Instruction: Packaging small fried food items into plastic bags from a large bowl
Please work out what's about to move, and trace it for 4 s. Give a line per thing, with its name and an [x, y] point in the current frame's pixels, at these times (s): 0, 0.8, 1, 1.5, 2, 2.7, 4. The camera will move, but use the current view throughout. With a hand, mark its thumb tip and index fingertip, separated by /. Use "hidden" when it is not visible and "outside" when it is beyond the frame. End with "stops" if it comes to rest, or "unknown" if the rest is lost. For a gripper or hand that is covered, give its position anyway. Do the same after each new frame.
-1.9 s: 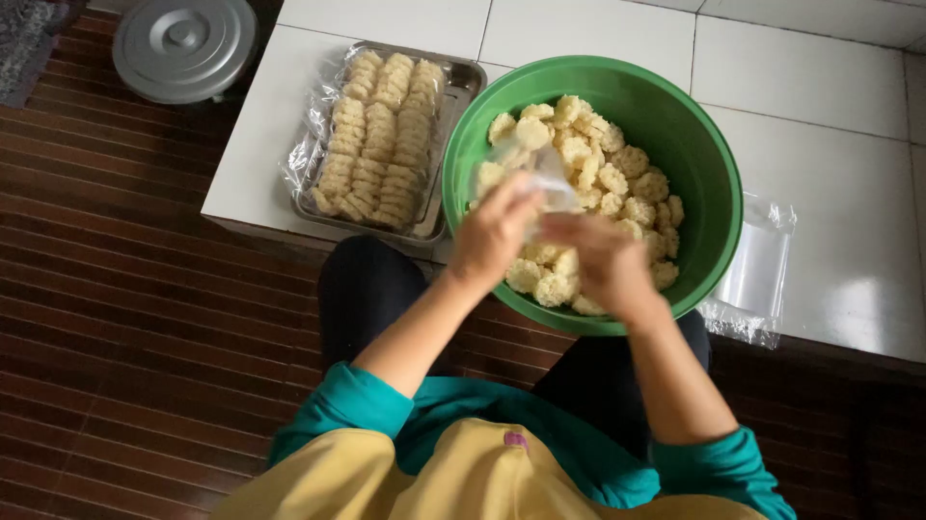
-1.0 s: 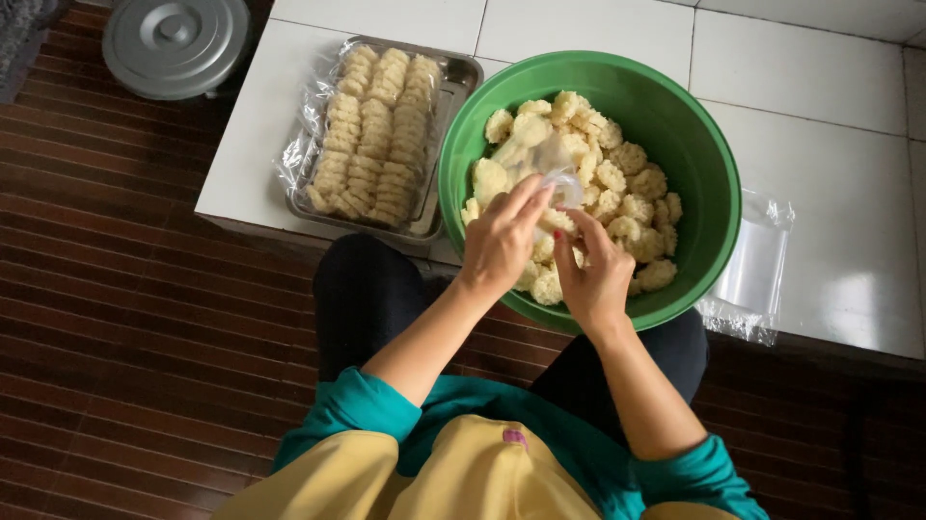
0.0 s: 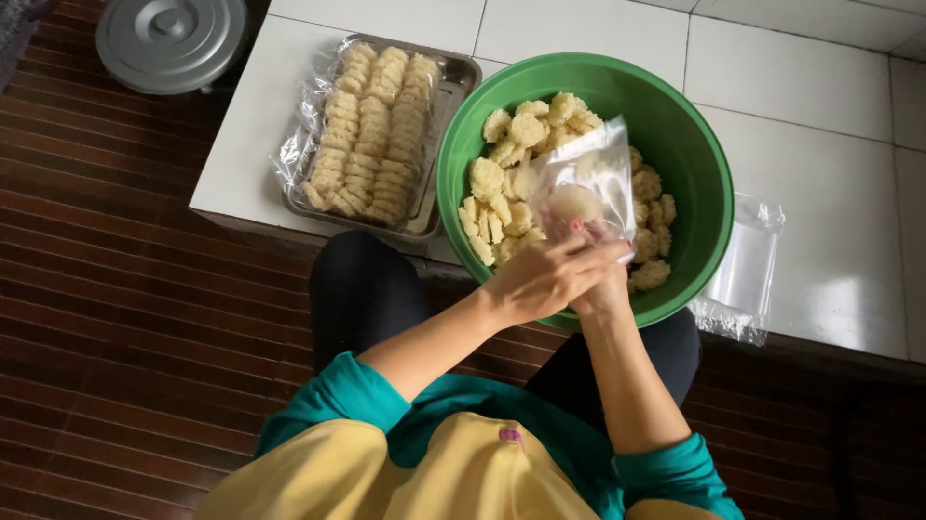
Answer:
clear plastic bag: [583, 188] [581, 212] [582, 221] [576, 225] [574, 241] [598, 238] [576, 247]
round pale rice cracker: [573, 204] [558, 217] [551, 226] [550, 216] hidden hidden hidden
left hand: [601, 264]/[614, 257] [534, 198]/[551, 193] [548, 204]/[560, 182] [575, 234]/[559, 199] [550, 212]/[542, 209] [531, 211]/[548, 209] [561, 219]/[565, 211]
right hand: [586, 215]/[569, 211] [559, 230]/[584, 219] [555, 233]/[585, 226] [540, 243]/[575, 232] [598, 245]/[584, 241] [645, 242]/[621, 233] [574, 259]/[579, 264]

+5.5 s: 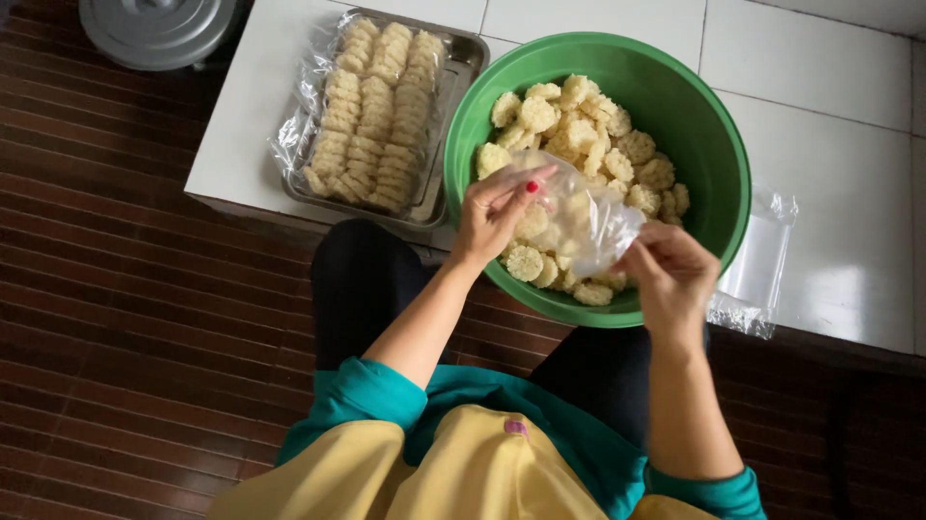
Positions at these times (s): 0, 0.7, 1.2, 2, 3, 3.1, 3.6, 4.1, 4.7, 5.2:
clear plastic bag: [572, 211] [571, 208] [577, 216] [562, 193] [548, 202] [550, 204] [561, 207] [560, 207] [564, 209] [549, 190]
round pale rice cracker: [531, 221] [543, 225] [552, 228] [524, 208] [512, 208] [515, 209] hidden hidden hidden hidden
round pale rice cracker: hidden hidden hidden hidden [635, 259] [641, 251] [598, 252] [597, 249] [532, 202] [508, 194]
left hand: [534, 187]/[546, 176] [540, 191]/[548, 185] [546, 198]/[556, 191] [537, 171]/[551, 164] [498, 162]/[521, 142] [504, 165]/[525, 146] [533, 178]/[546, 164] [544, 187]/[560, 155] [570, 219]/[570, 161] [531, 176]/[529, 150]
right hand: [621, 235]/[629, 235] [603, 227]/[608, 219] [576, 247]/[584, 230] [609, 219]/[607, 218] [643, 274]/[649, 247] [660, 257]/[667, 247] [592, 232]/[594, 248] [574, 215]/[579, 231] [566, 237]/[558, 227] [579, 247]/[591, 250]

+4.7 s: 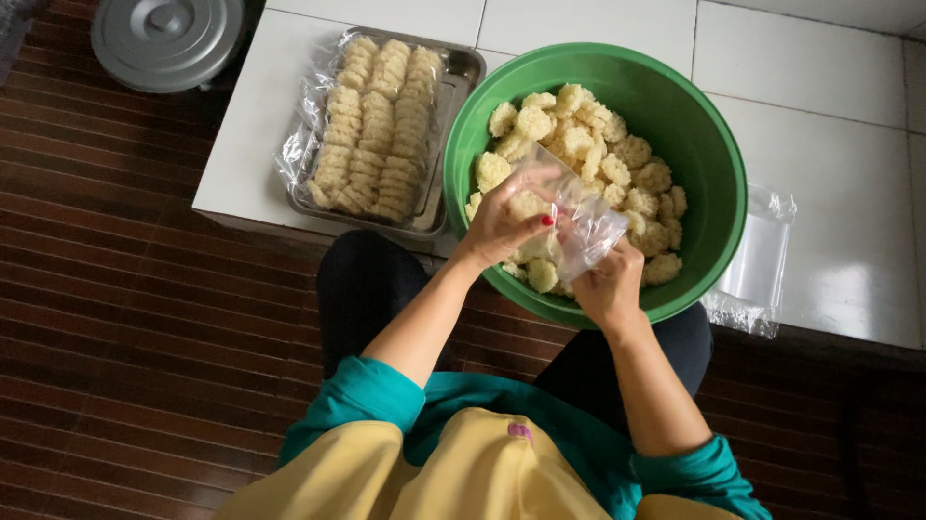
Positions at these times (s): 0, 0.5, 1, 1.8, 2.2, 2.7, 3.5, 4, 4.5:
clear plastic bag: [561, 214] [546, 195] [548, 199] [572, 215] [574, 213] [573, 219] [576, 218] [563, 201] [545, 186]
round pale rice cracker: [530, 208] [506, 200] [506, 203] hidden hidden hidden hidden hidden hidden
round pale rice cracker: hidden hidden [618, 239] [594, 233] hidden hidden [577, 214] hidden hidden
left hand: [567, 223]/[566, 166] [528, 182]/[525, 157] [513, 187]/[515, 153] [565, 232]/[562, 164] [576, 238]/[572, 169] [580, 246]/[576, 184] [553, 222]/[568, 177] [559, 204]/[554, 166] [520, 183]/[524, 146]
right hand: [564, 241]/[555, 231] [579, 251]/[592, 253] [619, 248]/[629, 241] [615, 232]/[616, 232] [578, 219]/[586, 219] [574, 221]/[585, 223] [577, 232]/[595, 187] [606, 225]/[594, 197] [564, 246]/[544, 225]

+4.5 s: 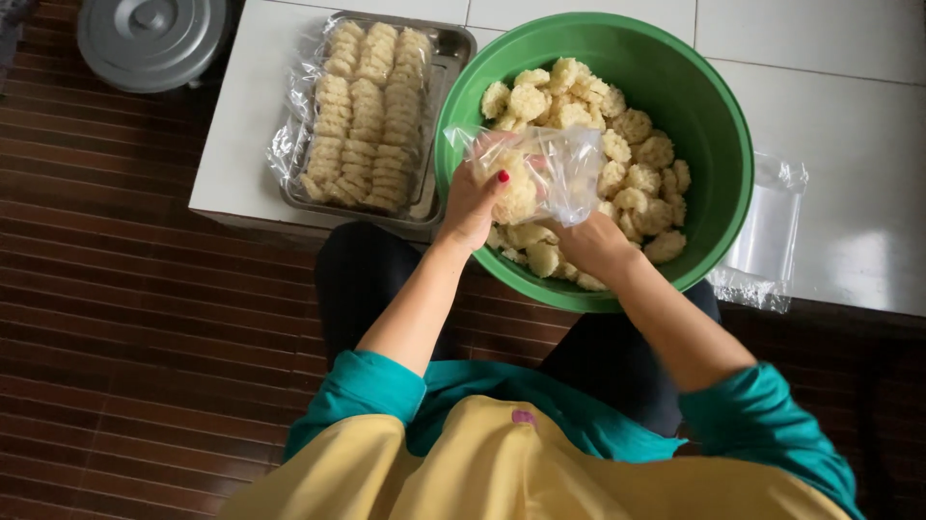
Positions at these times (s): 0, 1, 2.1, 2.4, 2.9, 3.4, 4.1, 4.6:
clear plastic bag: [535, 173] [543, 179] [555, 186] [558, 188] [576, 185] [571, 182] [583, 184] [572, 187]
left hand: [508, 171]/[512, 132] [536, 195]/[536, 143] [569, 213]/[557, 149] [571, 217]/[561, 153] [574, 219]/[559, 145] [576, 225]/[562, 148] [572, 212]/[562, 143] [564, 212]/[563, 147]
right hand: [563, 233]/[541, 212] [603, 197]/[597, 195] [581, 197]/[587, 179] [595, 192]/[590, 180] [641, 168]/[634, 181] [629, 172]/[620, 178] [636, 170]/[636, 174] [600, 188]/[587, 175]

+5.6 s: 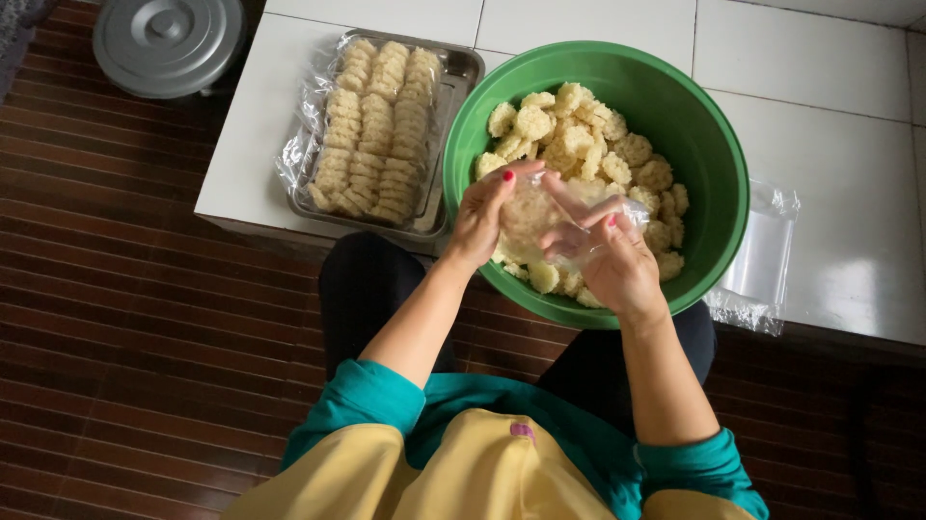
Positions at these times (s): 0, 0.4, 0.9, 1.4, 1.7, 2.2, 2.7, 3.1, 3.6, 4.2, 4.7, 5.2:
clear plastic bag: [564, 220] [570, 213] [537, 191] [538, 198] [548, 200] [553, 211] [560, 214] [566, 214] [562, 217] [565, 224] [562, 230] [554, 233]
round pale rice cracker: hidden hidden hidden hidden [628, 217] [602, 217] [578, 217] hidden hidden hidden hidden hidden
left hand: [520, 170]/[548, 163] [526, 174]/[551, 156] [463, 152]/[491, 137] [461, 157]/[492, 139] [474, 156]/[501, 137] [499, 163]/[527, 146] [508, 174]/[534, 159] [516, 177]/[540, 165] [515, 180]/[527, 189] [545, 196]/[541, 186] [539, 202]/[537, 202] [533, 196]/[529, 197]
right hand: [611, 219]/[586, 227] [620, 209]/[592, 218] [597, 223]/[585, 217] [577, 252]/[581, 246] [655, 235]/[645, 222] [601, 209]/[591, 214] [608, 229]/[603, 242] [600, 204]/[605, 208] [596, 201]/[601, 204] [590, 207]/[601, 206] [585, 210]/[597, 209] [572, 212]/[580, 206]

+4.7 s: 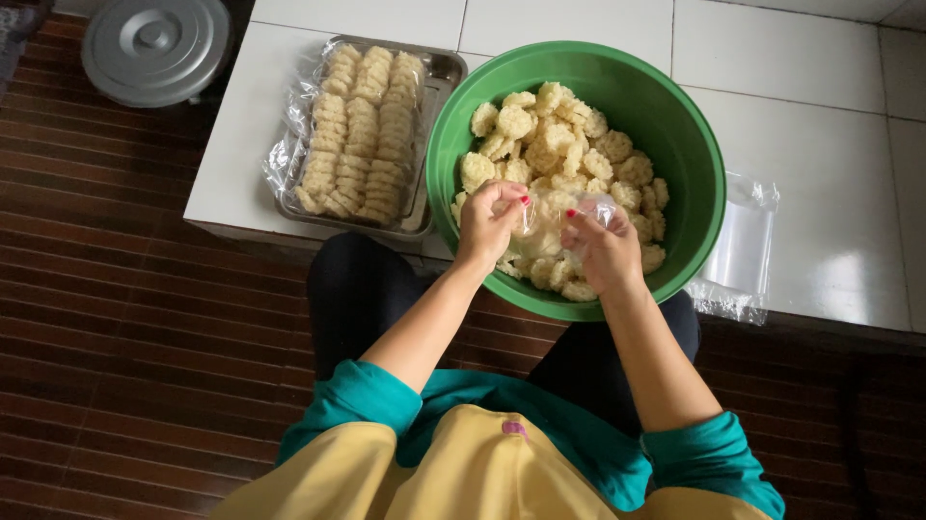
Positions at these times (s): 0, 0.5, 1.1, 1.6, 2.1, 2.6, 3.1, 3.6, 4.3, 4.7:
clear plastic bag: [551, 230] [544, 232] [537, 239] [527, 245] [525, 244] [530, 242] [549, 195] [553, 200] [556, 205] [563, 207]
left hand: [528, 202]/[527, 202] [522, 196]/[519, 198] [524, 201]/[536, 188] [550, 206]/[544, 214] [547, 207]/[542, 210] [551, 191]/[551, 190] [531, 174]/[536, 139] [531, 187]/[531, 146] [544, 197]/[533, 146] [556, 205]/[549, 156]
right hand: [574, 209]/[586, 208] [561, 211]/[569, 205] [549, 224]/[559, 217] [544, 231]/[553, 229] [523, 249]/[532, 246] [541, 211]/[553, 238] [572, 168]/[580, 152] [573, 170]/[578, 169] [574, 181]/[581, 183] [582, 176]/[587, 187]

